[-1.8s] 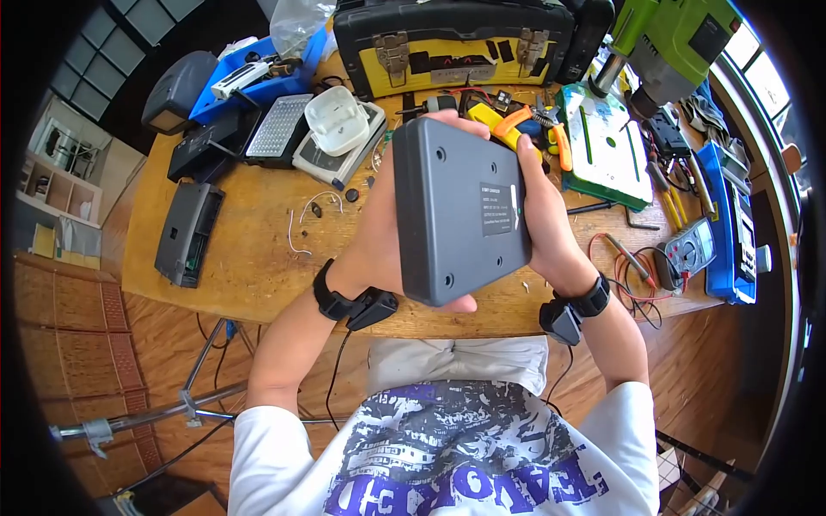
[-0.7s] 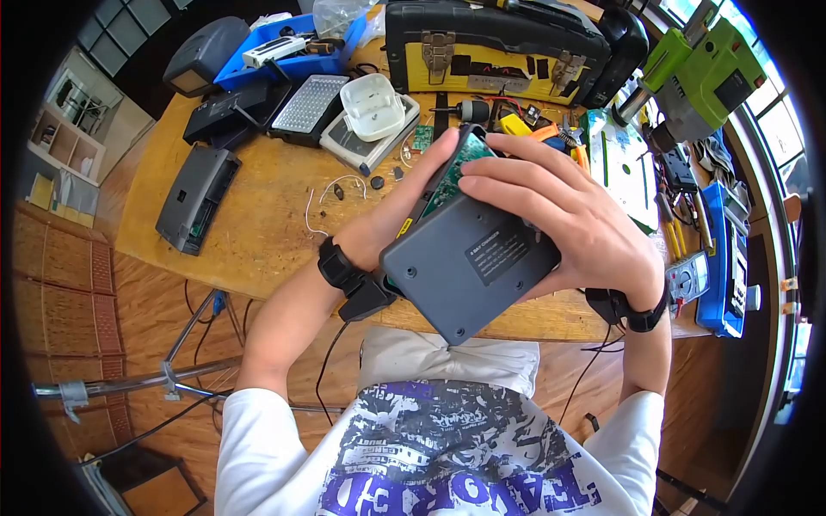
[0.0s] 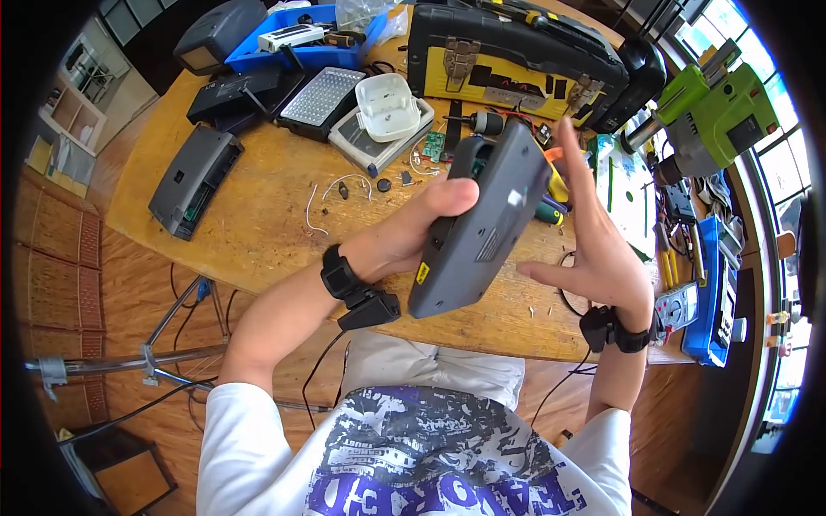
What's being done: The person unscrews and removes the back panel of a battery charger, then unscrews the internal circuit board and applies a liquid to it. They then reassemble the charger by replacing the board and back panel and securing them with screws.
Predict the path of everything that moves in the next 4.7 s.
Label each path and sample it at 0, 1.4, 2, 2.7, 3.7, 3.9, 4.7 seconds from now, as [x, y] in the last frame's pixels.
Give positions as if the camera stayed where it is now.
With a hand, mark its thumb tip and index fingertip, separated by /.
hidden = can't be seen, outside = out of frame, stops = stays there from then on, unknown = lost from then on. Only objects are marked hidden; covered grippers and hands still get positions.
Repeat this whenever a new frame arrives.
dark gray charger back panel with label: [488, 222] [498, 199] [496, 189] [501, 202] [551, 283] [542, 256] [532, 219]
dark gray charger body with green circuit board: [454, 213] [469, 197] [470, 187] [461, 184] [534, 270] [521, 245] [506, 209]
left hand: [481, 180]/[518, 186] [489, 197]/[495, 149] [509, 242]/[488, 130] [493, 279]/[479, 131] [496, 375]/[556, 218] [507, 359]/[531, 187] [511, 331]/[512, 154]
right hand: [519, 250]/[559, 122] [460, 269]/[519, 152] [458, 274]/[516, 149] [502, 274]/[541, 146] [623, 217]/[558, 199] [550, 306]/[576, 163] [494, 304]/[548, 144]

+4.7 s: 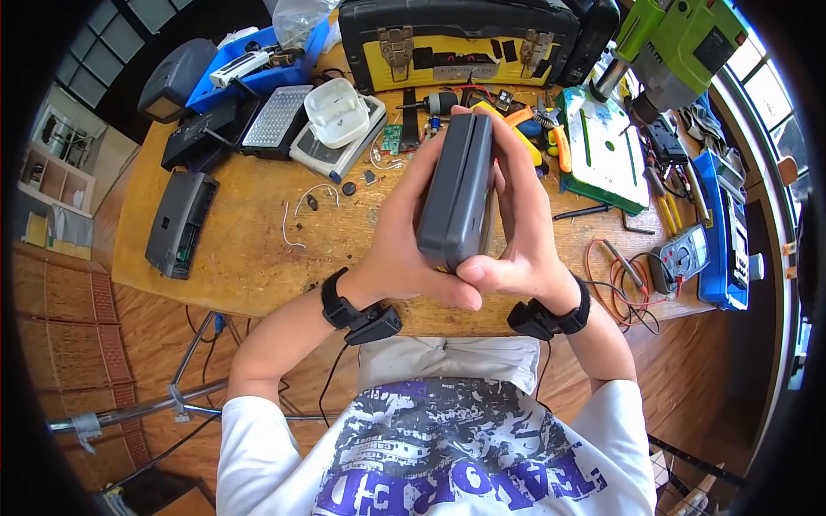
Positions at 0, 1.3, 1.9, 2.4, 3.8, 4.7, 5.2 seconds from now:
dark gray charger back panel with label: [478, 191] [449, 177] [432, 256] [422, 191] [425, 163] [413, 175] [429, 200]
dark gray charger body with green circuit board: [447, 187] [414, 195] [403, 226] [385, 199] [398, 170] [369, 175] [362, 208]
left hand: [475, 315]/[452, 129] [392, 173]/[436, 131] [395, 127]/[462, 164] [380, 125]/[454, 136] [436, 213]/[414, 110] [418, 231]/[397, 106] [415, 235]/[441, 121]
right hand: [449, 290]/[483, 108] [435, 259]/[471, 127] [481, 281]/[394, 219] [468, 229]/[456, 115] [409, 274]/[443, 117] [433, 211]/[443, 114] [484, 140]/[451, 151]

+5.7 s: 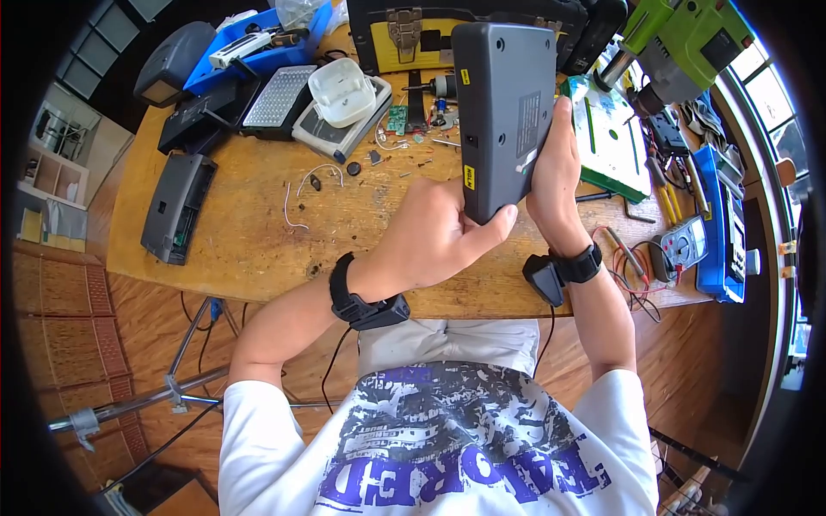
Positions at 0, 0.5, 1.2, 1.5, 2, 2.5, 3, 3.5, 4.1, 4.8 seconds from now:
dark gray charger back panel with label: [520, 119] [521, 113] [512, 152] [538, 174] [543, 211] [471, 222] [436, 211] [438, 216] [423, 217] [434, 225]
dark gray charger body with green circuit board: [471, 123] [480, 121] [443, 151] [530, 155] [543, 192] [403, 201] hidden hidden hidden hidden
left hand: [513, 219]/[489, 221] [498, 212]/[466, 223] [515, 177]/[474, 119] [520, 219]/[475, 152] [536, 262]/[486, 185] [436, 219]/[427, 201] [395, 218]/[375, 219] [426, 264]/[422, 174] [423, 256]/[424, 165] [424, 277]/[423, 175]
right hand: [556, 102]/[521, 110] [560, 96]/[508, 115] [584, 104]/[535, 128] [641, 165]/[557, 119] [672, 183]/[576, 161] [413, 142]/[453, 156] [469, 258]/[453, 164] [471, 268]/[450, 169] [421, 224]/[430, 148] [428, 243]/[429, 149]

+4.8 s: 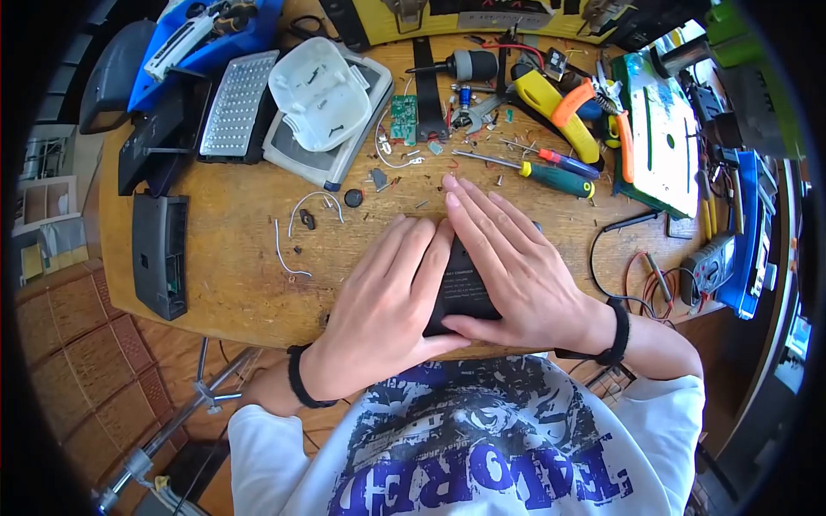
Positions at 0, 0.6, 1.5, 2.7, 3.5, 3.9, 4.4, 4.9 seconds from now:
green and yellow screwdriver: [528, 169] [526, 170] [536, 161] [543, 184] [552, 182] [555, 187] [584, 227] [567, 258]
small silver screw: [422, 204] [422, 204] [441, 182] [446, 175] [453, 169] [457, 171] [477, 216] [494, 259]
left hand: [451, 336]/[449, 227] [386, 228]/[384, 187] [436, 200]/[440, 179] [437, 169]/[435, 147] [441, 165]/[440, 140] [451, 169]/[450, 148] [483, 246]/[502, 213] [482, 259]/[504, 235]
right hand: [456, 311]/[456, 193] [563, 189]/[558, 159] [563, 187]/[567, 163] [551, 195]/[563, 180] [553, 194]/[567, 175] [558, 197]/[577, 179] [635, 236]/[663, 174] [610, 289]/[666, 199]

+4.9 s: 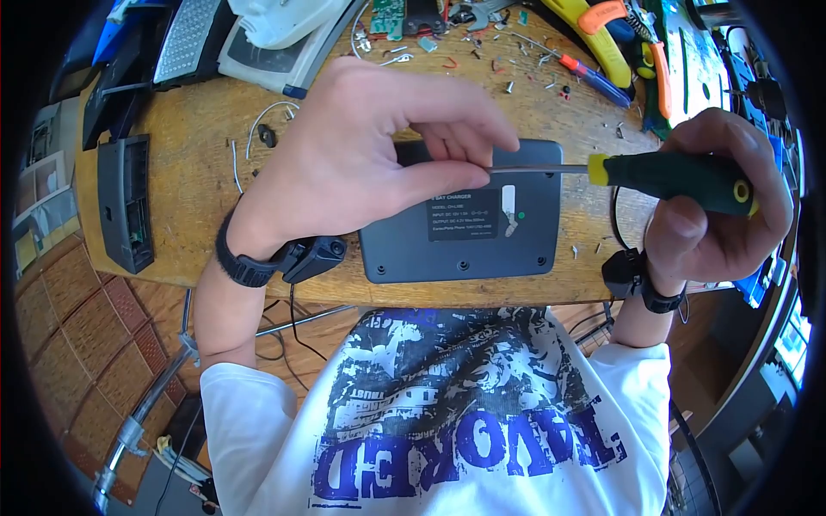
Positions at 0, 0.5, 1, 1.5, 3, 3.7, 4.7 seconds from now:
dark gray charger back panel with label: [462, 213] [462, 213] [462, 213] [462, 213] [458, 204] [452, 202] [495, 110]
green and yellow screwdriver: [599, 169] [583, 183] [532, 172] [522, 131] [526, 103] stops
small silver screw: [489, 170] [486, 170] [468, 166] [467, 162] hidden hidden hidden
left hand: [472, 171]/[503, 139] [470, 166]/[496, 144] [470, 169]/[484, 144] [466, 163]/[487, 143] [394, 256]/[458, 135] [390, 229]/[455, 133] [441, 227]/outside
right hand: [657, 226]/[731, 114] [619, 270]/[722, 139] [613, 211]/[713, 58] unknown

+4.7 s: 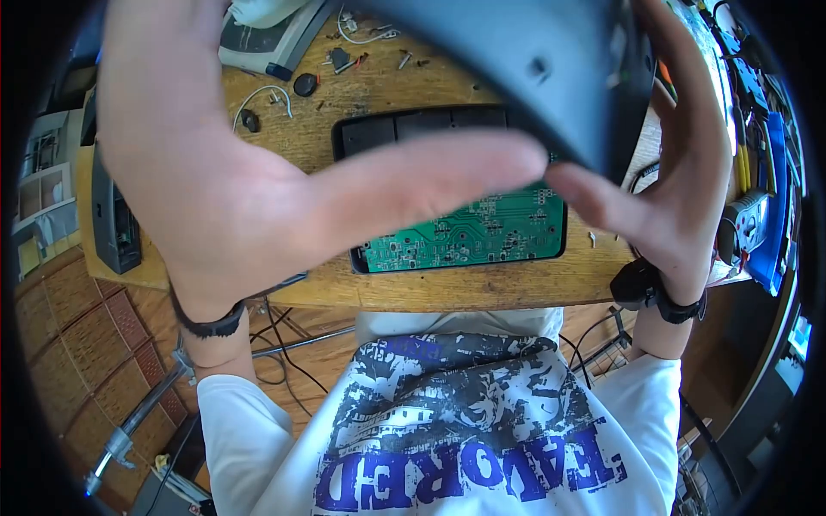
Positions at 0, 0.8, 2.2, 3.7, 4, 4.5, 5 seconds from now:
dark gray charger back panel with label: [516, 45] [457, 195] [469, 188] [472, 181] [456, 187] [454, 182] [468, 175]
left hand: [462, 184]/outside [463, 113]/[480, 72] [395, 259]/[476, 92] [421, 285]/[464, 78] [416, 285]/[450, 79] [412, 280]/[446, 75] [393, 200]/[406, 61]
right hand: [539, 190]/outside [624, 134]/[567, 33] [548, 261]/[507, 82] [544, 268]/[510, 87] [478, 283]/[454, 80] [469, 275]/[459, 78] [584, 123]/[576, 54]

